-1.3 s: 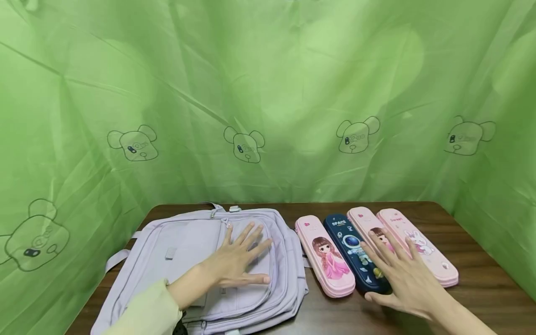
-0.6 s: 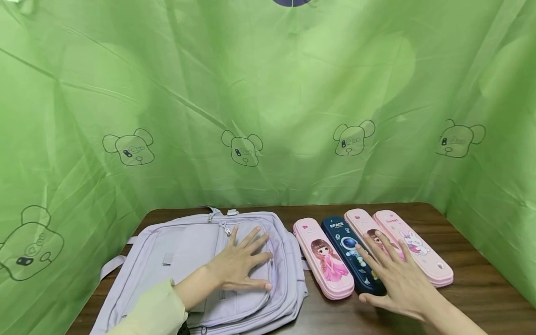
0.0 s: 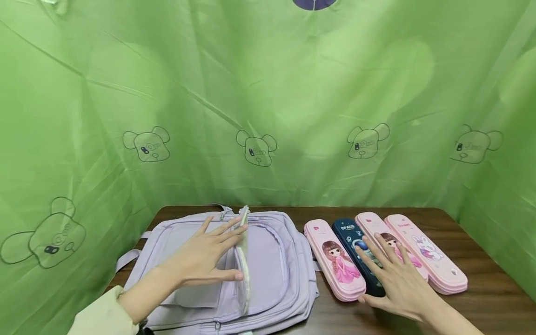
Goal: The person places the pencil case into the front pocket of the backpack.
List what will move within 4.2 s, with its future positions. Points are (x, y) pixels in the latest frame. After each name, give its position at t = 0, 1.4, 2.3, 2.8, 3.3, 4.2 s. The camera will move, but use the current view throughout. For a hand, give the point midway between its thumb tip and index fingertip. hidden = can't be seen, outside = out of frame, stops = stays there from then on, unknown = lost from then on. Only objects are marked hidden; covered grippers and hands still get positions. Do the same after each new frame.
lavender backpack: (219, 274) (219, 272) (220, 275) (231, 276) (237, 274) hidden
pink pencil case with girl picture: (334, 259) (327, 254) (334, 237) (312, 271) (299, 283) (268, 287)
left hand: (241, 257) (184, 270) (183, 264) (194, 262) (203, 259) unknown
right hand: (358, 275) (331, 275) (342, 255) (332, 287) (326, 297) (291, 296)

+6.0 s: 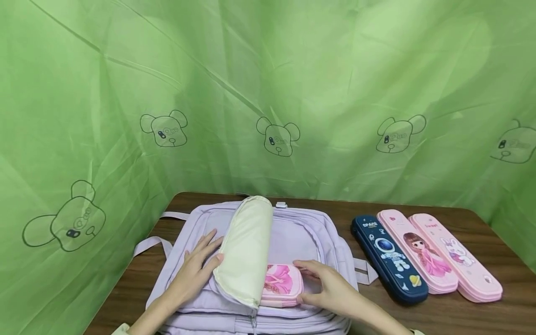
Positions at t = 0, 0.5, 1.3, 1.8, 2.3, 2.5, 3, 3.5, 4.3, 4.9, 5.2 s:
dark blue astronaut pencil case: (389, 258) (389, 258) (389, 258) (389, 258) (389, 257) (388, 257) (387, 258) (391, 254) (381, 241) (355, 259) (343, 266)
right hand: (292, 284) (286, 286) (315, 279) (400, 274) (396, 279) (396, 279) (395, 281) (399, 276) (392, 265) (372, 277) (361, 279)

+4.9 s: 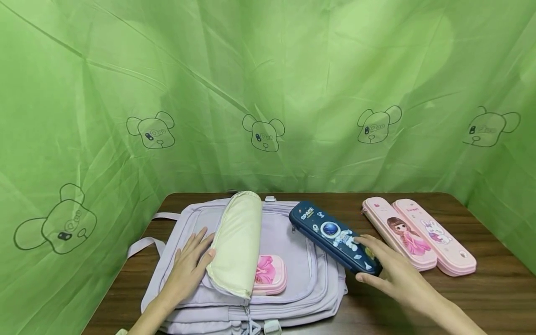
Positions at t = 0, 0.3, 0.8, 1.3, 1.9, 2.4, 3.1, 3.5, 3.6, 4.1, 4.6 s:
dark blue astronaut pencil case: (336, 239) (325, 247) (320, 248) (314, 244) (303, 240) (297, 239) (293, 238) (288, 238) (286, 238) (276, 239) (273, 239)
right hand: (357, 259) (346, 261) (343, 253) (338, 248) (328, 243) (321, 239) (325, 237) (318, 237) (315, 237) (304, 239) (297, 239)

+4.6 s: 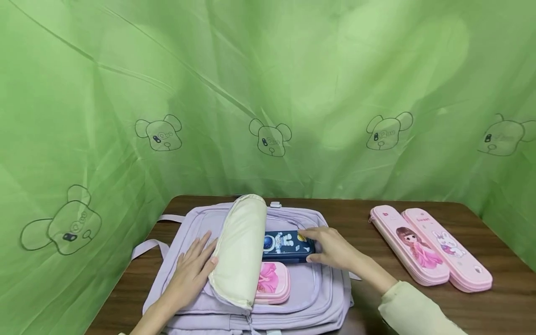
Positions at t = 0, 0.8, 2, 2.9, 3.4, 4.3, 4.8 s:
pink pencil case with girl picture: (410, 244) (410, 244) (410, 244) (402, 242) (390, 242) (377, 248) (363, 236)
right hand: (302, 246) (291, 246) (279, 248) (389, 242) (391, 254) (387, 264) (376, 251)

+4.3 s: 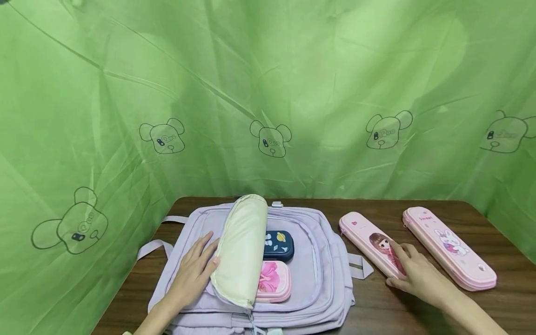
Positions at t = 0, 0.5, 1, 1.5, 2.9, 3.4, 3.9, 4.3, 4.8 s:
pink pencil case with girl picture: (378, 247) (362, 234) (327, 227) (305, 225) (295, 248) (295, 245) (290, 258) (279, 274) (284, 273)
right hand: (388, 263) (376, 250) (344, 241) (320, 235) (312, 261) (313, 255) (306, 270) (295, 288) (314, 279)

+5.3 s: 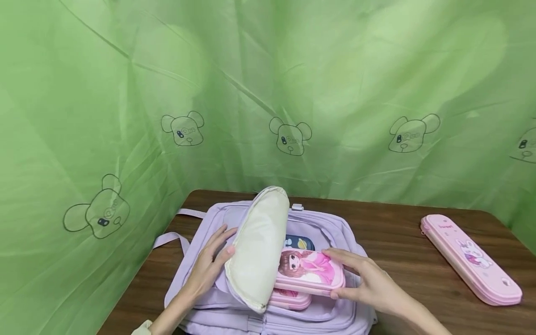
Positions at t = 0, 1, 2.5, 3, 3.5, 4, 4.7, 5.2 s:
lavender backpack: (270, 270) (264, 270) (256, 273) stops
pink pencil case with girl picture: (296, 271) (292, 275) (284, 281) stops
pink pencil case with bunny picture: (471, 258) (471, 258) (471, 258) (471, 258) (466, 255) (471, 252) (410, 226) (357, 254)
right hand: (326, 276) (311, 279) (335, 276) (456, 261) (489, 274) (493, 267) (436, 249) (387, 272)

